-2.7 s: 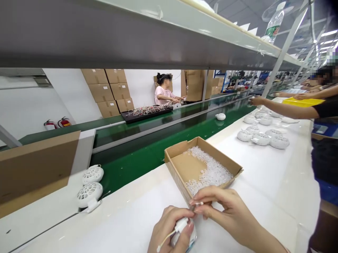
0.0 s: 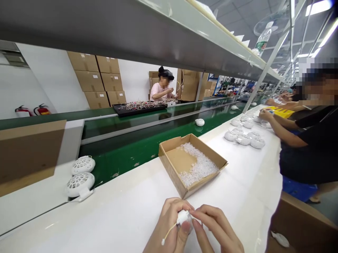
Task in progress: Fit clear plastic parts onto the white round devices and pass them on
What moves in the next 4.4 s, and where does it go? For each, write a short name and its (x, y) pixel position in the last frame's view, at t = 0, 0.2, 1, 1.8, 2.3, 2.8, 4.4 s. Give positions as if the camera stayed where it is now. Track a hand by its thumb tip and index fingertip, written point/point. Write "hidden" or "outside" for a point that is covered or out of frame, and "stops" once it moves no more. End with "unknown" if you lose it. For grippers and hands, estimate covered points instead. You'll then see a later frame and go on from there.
white round device: (181, 225) (182, 225) (183, 222) (178, 218) (182, 215) (184, 211) (188, 220)
left hand: (186, 217)/(193, 212) (189, 224)/(196, 214) (191, 223)/(199, 213) (189, 218)/(195, 197) (191, 217)/(193, 205) (188, 211)/(190, 201) (195, 226)/(199, 209)

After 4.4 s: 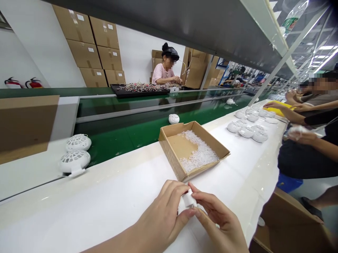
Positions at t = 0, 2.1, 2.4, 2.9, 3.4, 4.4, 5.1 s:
white round device: (74, 161) (89, 166) (103, 173) (126, 186) (156, 202) (164, 209) (167, 217)
left hand: (192, 210)/(196, 194) (92, 170)/(93, 154) unknown
right hand: (193, 209)/(189, 197) (188, 144)/(191, 144) (188, 144)/(190, 140) (188, 146)/(190, 142) (189, 151)/(185, 151) (175, 204)/(169, 205) (179, 215)/(177, 215)

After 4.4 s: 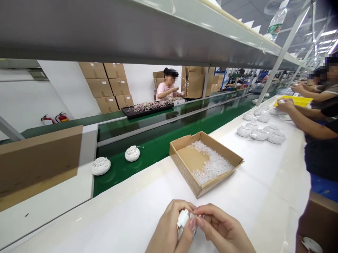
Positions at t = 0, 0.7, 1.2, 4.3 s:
white round device: (185, 225) (189, 233) (193, 237) (192, 233)
left hand: (190, 218)/(192, 215) (200, 240)/(203, 225) outside/(213, 241) (210, 245)/(203, 220)
right hand: (195, 219)/(189, 220) (201, 230)/(199, 231) (210, 233)/(205, 235) (211, 237)/(200, 228)

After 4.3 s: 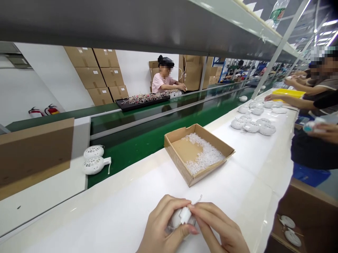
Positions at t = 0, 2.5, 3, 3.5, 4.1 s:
left hand: (197, 228)/(192, 206) (175, 205)/(182, 209) (184, 213)/(189, 194) (184, 223)/(190, 191) (188, 225)/(190, 189)

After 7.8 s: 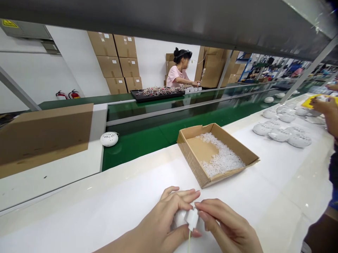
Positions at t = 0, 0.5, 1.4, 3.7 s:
white round device: (183, 220) (185, 226) (183, 221) (176, 209)
left hand: (194, 234)/(194, 216) (188, 231)/(196, 227) (185, 224)/(205, 212) (189, 211)/(200, 188)
right hand: (201, 215)/(192, 211) (203, 219)/(195, 218) (228, 194)/(217, 184) unknown

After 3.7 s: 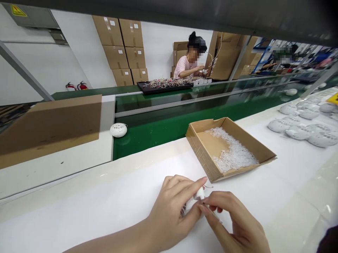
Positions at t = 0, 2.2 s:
white round device: (119, 130) (181, 164)
left hand: (200, 203)/(213, 182) (174, 157)/(168, 149)

